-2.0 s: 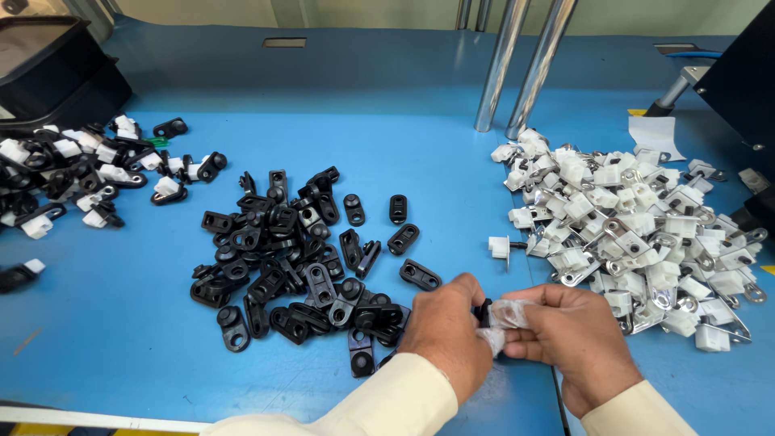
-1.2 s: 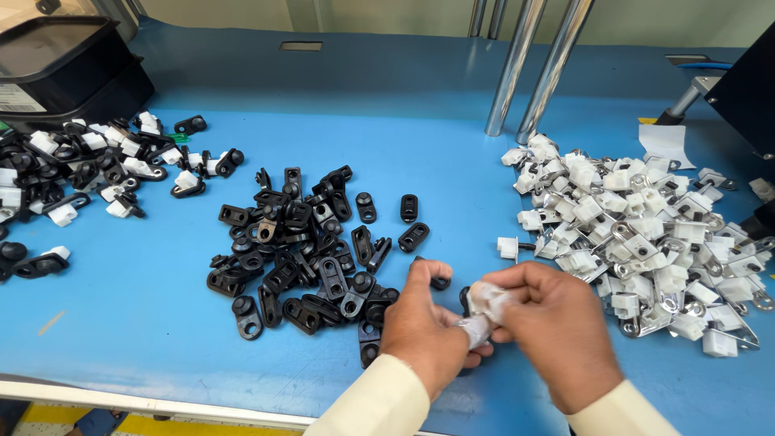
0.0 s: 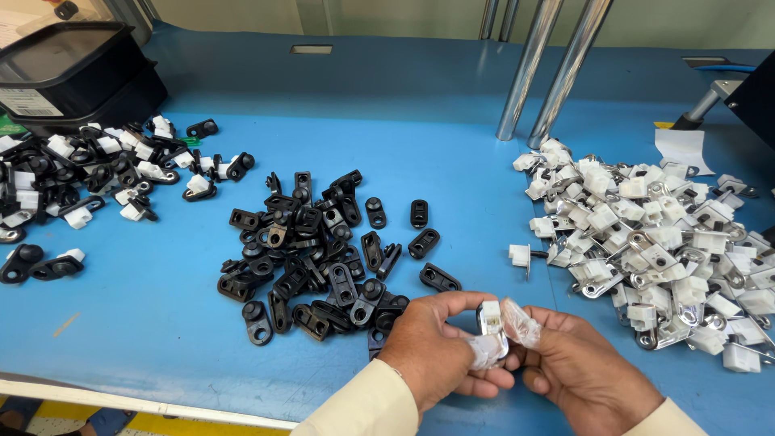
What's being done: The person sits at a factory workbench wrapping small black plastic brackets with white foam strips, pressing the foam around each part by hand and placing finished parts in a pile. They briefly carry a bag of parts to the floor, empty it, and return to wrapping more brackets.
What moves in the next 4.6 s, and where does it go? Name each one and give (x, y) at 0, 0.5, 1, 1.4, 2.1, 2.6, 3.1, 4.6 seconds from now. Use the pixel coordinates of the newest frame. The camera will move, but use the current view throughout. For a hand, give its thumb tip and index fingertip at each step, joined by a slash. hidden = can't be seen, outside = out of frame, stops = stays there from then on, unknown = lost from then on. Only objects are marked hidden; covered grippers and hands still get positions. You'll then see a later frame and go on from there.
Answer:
black bracket with white and metal insert: (490, 322) (475, 297) (479, 299) (452, 325) (406, 332) (414, 327) (413, 325) (410, 311)
left hand: (487, 346)/(495, 305) (476, 313)/(472, 273) (464, 326)/(475, 280) (412, 357)/(449, 305) (371, 356)/(404, 305) (375, 358)/(403, 311) (399, 347)/(400, 307) (387, 334)/(413, 300)
right hand: (511, 313)/(498, 330) (521, 323)/(508, 311) (504, 314)/(491, 311) (483, 336)/(465, 339) (444, 366)/(435, 344) (449, 351)/(438, 352) (450, 362)/(441, 354) (448, 326)/(440, 311)

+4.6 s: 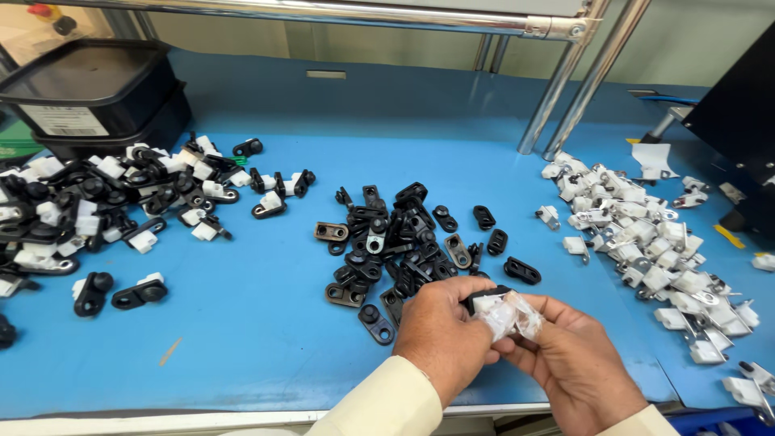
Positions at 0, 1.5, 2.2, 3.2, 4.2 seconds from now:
black bracket with white and metal insert: (488, 303) (527, 312) (652, 406) (647, 381) (560, 325)
left hand: (487, 322)/(499, 291) (526, 324)/(531, 302) (637, 420)/(651, 384) (610, 389)/(617, 343) (534, 338)/(543, 323)
right hand: (519, 313)/(505, 302) (546, 339)/(533, 320) outside/(642, 412) (687, 401)/(670, 389) (578, 356)/(564, 346)

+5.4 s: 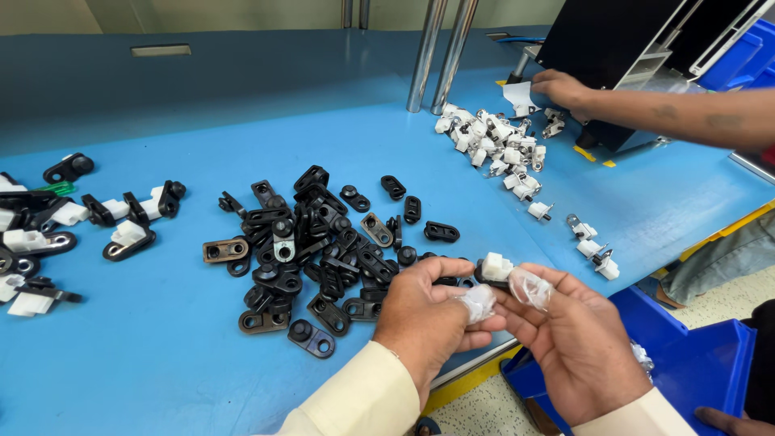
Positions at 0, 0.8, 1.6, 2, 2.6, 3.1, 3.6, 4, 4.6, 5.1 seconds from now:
black bracket with white and metal insert: (495, 270) (480, 299) (472, 282) (457, 277) (510, 299) hidden hidden hidden (343, 278) (200, 345)
left hand: (477, 294)/(469, 269) (467, 288)/(473, 288) (456, 307)/(460, 287) (442, 300)/(463, 289) (488, 309)/(499, 297) (512, 394)/(521, 381) (493, 389)/(494, 381) (435, 401)/(457, 382) (333, 288)/(327, 269) (180, 358)/(172, 349)
right hand: (528, 280)/(518, 273) (510, 297)/(492, 268) (490, 314)/(472, 303) (481, 326)/(471, 291) (530, 314)/(520, 278) (668, 393)/(639, 408) (559, 255)/(531, 225) (529, 211)/(507, 192) (379, 262)/(369, 262) (280, 349)/(252, 326)

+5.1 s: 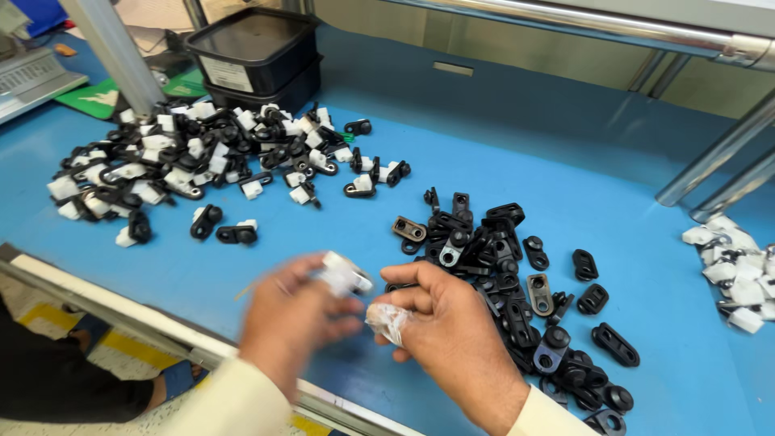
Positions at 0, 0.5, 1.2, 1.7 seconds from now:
left hand: (333, 274)/(332, 265) (255, 189)/(242, 166) (382, 263)/(394, 240) (491, 254)/(516, 234)
right hand: (391, 317)/(385, 287) (464, 355)/(457, 331) (700, 392)/(696, 375) (582, 280)/(594, 272)

